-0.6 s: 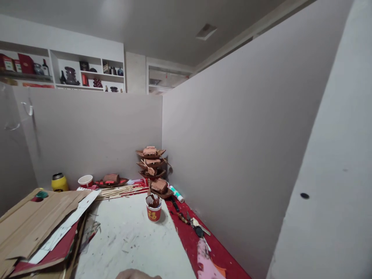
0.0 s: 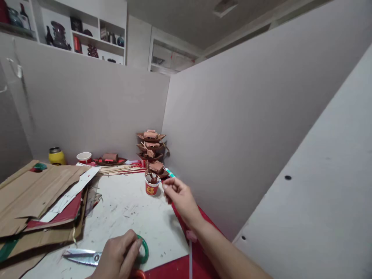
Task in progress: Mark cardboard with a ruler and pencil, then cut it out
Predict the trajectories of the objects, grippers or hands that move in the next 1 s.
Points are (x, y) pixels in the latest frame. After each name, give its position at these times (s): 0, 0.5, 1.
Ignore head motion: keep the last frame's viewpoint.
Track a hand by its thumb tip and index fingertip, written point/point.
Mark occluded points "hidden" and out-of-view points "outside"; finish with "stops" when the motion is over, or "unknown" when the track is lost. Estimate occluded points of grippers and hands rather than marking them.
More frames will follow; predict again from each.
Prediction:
red paper cup of brown paint: (152, 184) (153, 184) (146, 193)
left hand: (140, 241)/(135, 256) (141, 247)/(132, 264) (142, 248)/(132, 263)
right hand: (162, 184)/(163, 185) (149, 193)/(158, 167) (142, 204)/(150, 172)

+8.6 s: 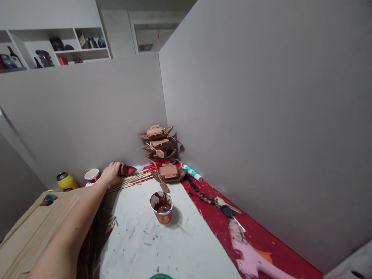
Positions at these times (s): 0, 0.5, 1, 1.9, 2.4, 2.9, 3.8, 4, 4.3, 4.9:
brown cardboard boat with red trim: (120, 170) (116, 165) (137, 205) (196, 238) (201, 229) (190, 245) (174, 225) (171, 220) (170, 217) (171, 212)
left hand: (123, 173)/(122, 167) (118, 167)/(119, 157) (127, 202)/(128, 195) (147, 233)/(133, 190) (167, 238)/(168, 198) outside/(182, 236) (156, 232)/(169, 211) (153, 215)/(164, 204) (151, 204)/(162, 199) (147, 199)/(154, 196)

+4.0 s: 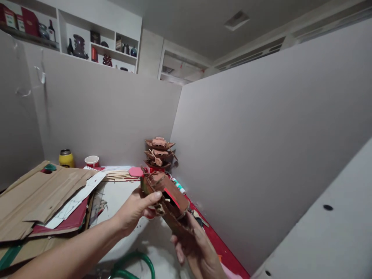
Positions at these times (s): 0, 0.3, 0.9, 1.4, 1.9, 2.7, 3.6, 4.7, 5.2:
brown cardboard boat with red trim: (167, 204) (166, 203) (167, 200) (166, 200) (166, 199) (168, 200) (168, 202) (120, 161) (123, 164)
left hand: (162, 193)/(165, 192) (158, 188)/(161, 190) (156, 184)/(156, 187) (154, 185)/(154, 182) (159, 191)/(155, 182) (160, 194)/(157, 182) (156, 193)/(160, 186) (115, 154)/(115, 155) (120, 156)/(118, 157)
right hand: (190, 225)/(178, 209) (186, 225)/(176, 209) (193, 212)/(182, 217) (188, 210)/(180, 226) (188, 209)/(182, 228) (190, 209)/(181, 222) (182, 231)/(179, 207) unknown

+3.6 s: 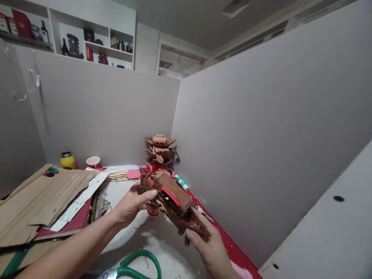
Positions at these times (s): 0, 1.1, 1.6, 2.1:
brown cardboard boat with red trim: (170, 200) (122, 161) (125, 164) (130, 166)
left hand: (158, 192)/(161, 184) (116, 154)/(115, 155) (121, 156)/(119, 157) (126, 160)/(125, 160)

